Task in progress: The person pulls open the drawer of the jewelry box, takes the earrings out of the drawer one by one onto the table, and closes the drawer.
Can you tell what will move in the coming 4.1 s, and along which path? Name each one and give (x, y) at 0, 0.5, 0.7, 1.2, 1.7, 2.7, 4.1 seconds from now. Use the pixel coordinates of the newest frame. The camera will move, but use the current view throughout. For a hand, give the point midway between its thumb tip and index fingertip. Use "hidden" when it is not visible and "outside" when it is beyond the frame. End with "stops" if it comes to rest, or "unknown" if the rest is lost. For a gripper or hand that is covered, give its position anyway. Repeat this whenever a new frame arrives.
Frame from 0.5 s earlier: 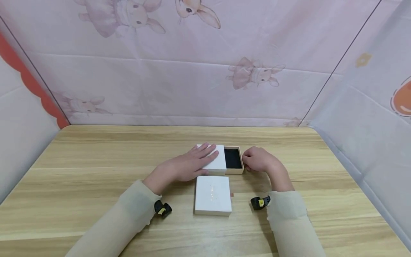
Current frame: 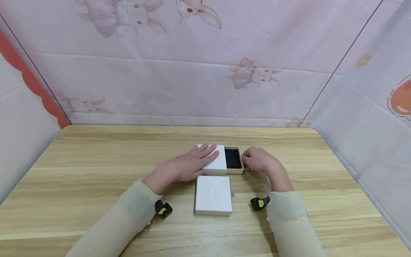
right hand: (243, 163) (242, 163) (241, 163) (238, 163) (236, 163) (232, 162) (228, 162)

